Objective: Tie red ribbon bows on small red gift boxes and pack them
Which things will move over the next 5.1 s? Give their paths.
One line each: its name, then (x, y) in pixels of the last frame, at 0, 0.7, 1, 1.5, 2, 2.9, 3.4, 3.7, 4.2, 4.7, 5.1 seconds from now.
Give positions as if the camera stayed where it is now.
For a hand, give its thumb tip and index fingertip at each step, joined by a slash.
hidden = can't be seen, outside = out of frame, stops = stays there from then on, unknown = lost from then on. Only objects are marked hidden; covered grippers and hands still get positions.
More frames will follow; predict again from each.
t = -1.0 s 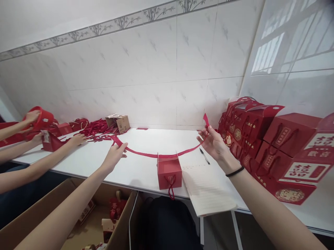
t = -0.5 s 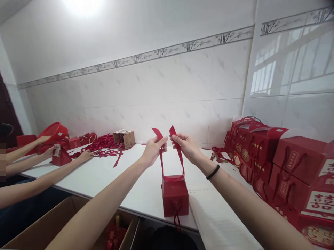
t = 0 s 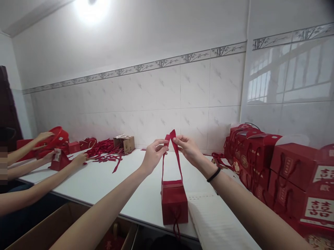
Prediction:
small square red gift box: (174, 203) (174, 203) (174, 203) (174, 203) (174, 203) (174, 200) (174, 201) (175, 202) (176, 200) (169, 198) (167, 199)
red satin ribbon: (171, 158) (170, 152) (170, 160) (171, 163) (175, 160) (176, 182) (175, 188) (175, 186) (173, 160) (172, 163) (167, 183)
left hand: (168, 147)/(169, 143) (170, 146)/(170, 147) (172, 149)/(171, 150) (173, 162)/(178, 158) (166, 154)/(165, 154) (145, 180)/(146, 181) (138, 183)/(138, 184) (151, 149)/(150, 152) (172, 141)/(172, 146) (169, 137)/(169, 141) (153, 142)/(152, 145)
right hand: (173, 138)/(175, 142) (175, 144)/(176, 143) (177, 159)/(179, 164) (176, 159)/(172, 157) (181, 151)/(182, 150) (220, 192)/(219, 183) (232, 200)/(233, 193) (208, 150)/(210, 144) (173, 137)/(173, 131) (176, 138)/(175, 134) (187, 153)/(184, 163)

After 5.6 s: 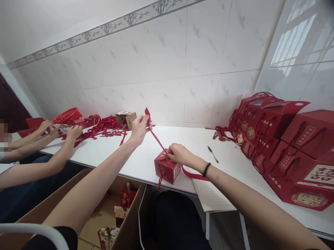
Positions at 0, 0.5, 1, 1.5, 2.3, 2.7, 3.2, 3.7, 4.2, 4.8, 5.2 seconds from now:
small square red gift box: (168, 167) (166, 169) (169, 171) (173, 172) (179, 173) (179, 171) (184, 172) (186, 174) (186, 175) stops
red satin ribbon: (164, 150) (162, 152) (167, 157) (173, 163) (179, 167) (179, 165) (179, 161) stops
left hand: (149, 115)/(148, 120) (150, 115)/(148, 122) (146, 135)/(144, 136) (167, 163)/(161, 167) (168, 164)/(161, 170) (169, 163)/(163, 170) (174, 157)/(169, 162) (174, 161)/(174, 163) (180, 152)/(182, 157) (177, 160)/(177, 160) (181, 162)/(180, 159)
right hand: (170, 155)/(171, 159) (164, 158)/(166, 160) (172, 157)/(168, 157) (179, 163)/(185, 172) (191, 168)/(200, 175) (193, 164)/(199, 172) (181, 157)/(181, 160) (182, 159)/(179, 156) (182, 161)/(179, 159) (181, 160)/(184, 158) (183, 159)/(184, 158)

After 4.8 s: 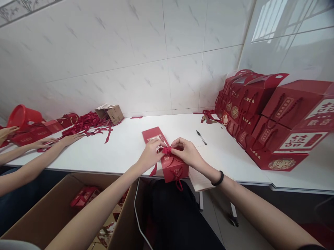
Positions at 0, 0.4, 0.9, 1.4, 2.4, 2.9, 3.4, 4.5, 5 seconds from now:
red satin ribbon: (166, 151) (168, 150) (171, 152) (171, 151) (171, 153) (170, 151) (170, 154) (172, 155) (173, 156)
left hand: (166, 150)/(166, 150) (170, 152)/(169, 149) (170, 148)/(169, 150) (169, 148)/(169, 149) (159, 155)/(162, 150) (165, 156)/(163, 159) (168, 160)/(165, 162) (162, 153)/(160, 162) (162, 154)/(163, 160)
right hand: (170, 149)/(172, 147) (171, 148)/(172, 147) (172, 149)/(171, 148) (175, 152)/(174, 153) (182, 150)/(182, 151) (175, 151)/(189, 158) (174, 151)/(186, 158) (177, 151)/(184, 158) (182, 150)/(191, 158)

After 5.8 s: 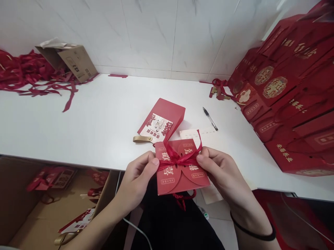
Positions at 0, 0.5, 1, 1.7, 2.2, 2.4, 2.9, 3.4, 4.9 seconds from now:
small square red gift box: (181, 167) (182, 169) (181, 167) (181, 168) (176, 176) (182, 165) (184, 164) (181, 163) (177, 168)
red satin ribbon: (178, 160) (179, 161) (180, 159) (179, 158) (177, 165) (183, 158) (180, 154) (180, 153) (175, 161)
left hand: (158, 157)/(149, 173) (158, 157)/(150, 175) (160, 153)/(150, 171) (169, 153)/(164, 141) (177, 145)/(183, 132) (181, 137)/(183, 130) (168, 156)/(173, 149) (161, 145)/(161, 146) (158, 170)/(159, 165)
right hand: (197, 153)/(208, 169) (199, 155)/(204, 168) (201, 157)/(207, 171) (212, 179)/(209, 177) (219, 191)/(214, 180) (201, 201)/(193, 202) (198, 199)/(182, 195) (186, 217)/(182, 217) (175, 174)/(174, 142)

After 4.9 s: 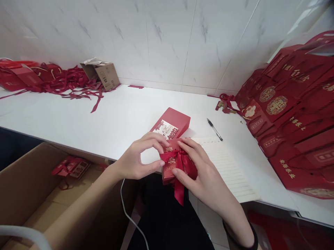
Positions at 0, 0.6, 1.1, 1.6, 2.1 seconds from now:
left hand: (161, 162)/(163, 158) (171, 148)/(179, 144) (181, 152)/(177, 153) (179, 151)/(178, 149) (162, 146)/(159, 149)
right hand: (175, 168)/(177, 142) (175, 169)/(177, 141) (194, 178)/(199, 193) (211, 190)/(217, 211) (181, 178)/(188, 130)

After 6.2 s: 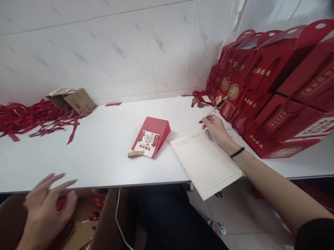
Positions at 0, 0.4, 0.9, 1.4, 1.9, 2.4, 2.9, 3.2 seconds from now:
black and clear pen: (214, 109) (211, 123) (198, 122) (207, 128) (209, 126) (210, 129) stops
left hand: (72, 194)/(75, 186) (231, 211)/(229, 199) (218, 180)/(224, 173) (219, 187)/(228, 178) stops
right hand: (200, 119)/(205, 119) (192, 125)/(195, 130) (193, 128)/(197, 111) (202, 117)/(190, 128) (189, 132)/(196, 135) (190, 134)/(199, 138) stops

